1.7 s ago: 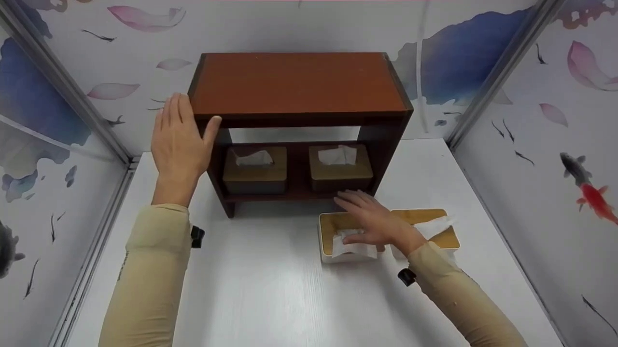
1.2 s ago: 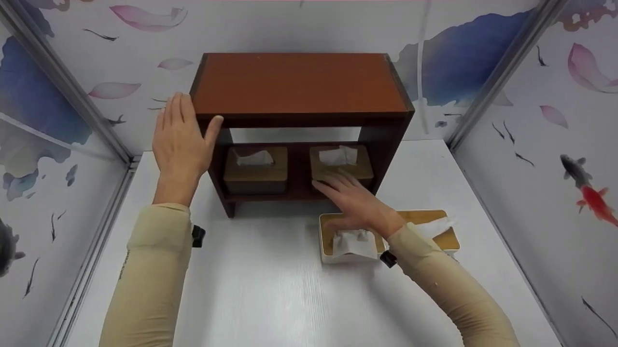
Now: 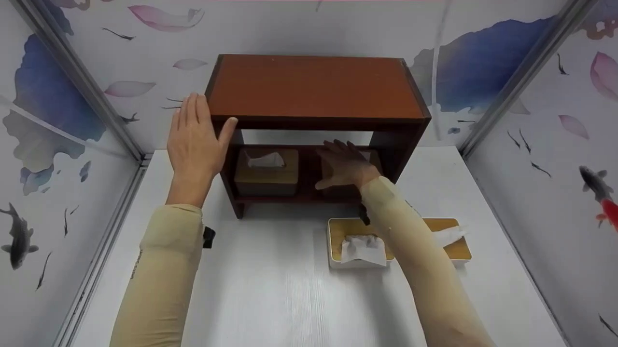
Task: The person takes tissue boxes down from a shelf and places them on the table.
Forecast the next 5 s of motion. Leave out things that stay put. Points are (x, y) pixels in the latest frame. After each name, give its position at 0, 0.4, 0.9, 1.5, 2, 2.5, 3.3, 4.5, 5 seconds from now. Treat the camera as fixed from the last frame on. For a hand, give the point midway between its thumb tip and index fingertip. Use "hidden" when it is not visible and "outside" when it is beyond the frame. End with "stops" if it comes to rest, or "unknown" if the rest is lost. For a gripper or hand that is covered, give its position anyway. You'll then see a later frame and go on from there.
dark tissue box with wooden lid: (350, 172) (350, 172) (350, 172) (350, 172) (347, 174) (346, 179) (344, 199) (299, 231) (288, 236)

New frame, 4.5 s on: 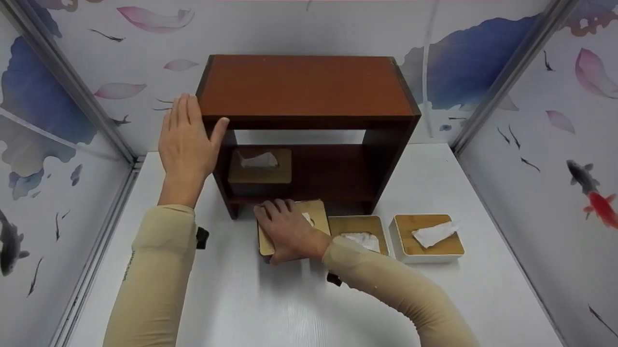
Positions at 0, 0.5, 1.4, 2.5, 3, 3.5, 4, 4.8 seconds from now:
dark tissue box with wooden lid: (294, 229) (283, 235) (283, 244) stops
right hand: (268, 236) (258, 239) (261, 246) (251, 242) (258, 227) (282, 214) (331, 202) (409, 174)

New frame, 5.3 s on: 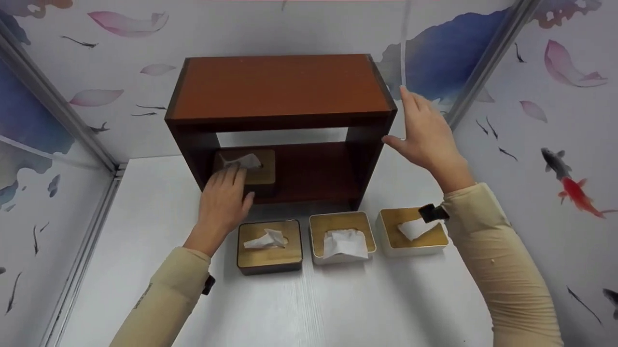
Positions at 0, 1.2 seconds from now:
left hand: (254, 181) (278, 172)
right hand: (396, 116) (368, 120)

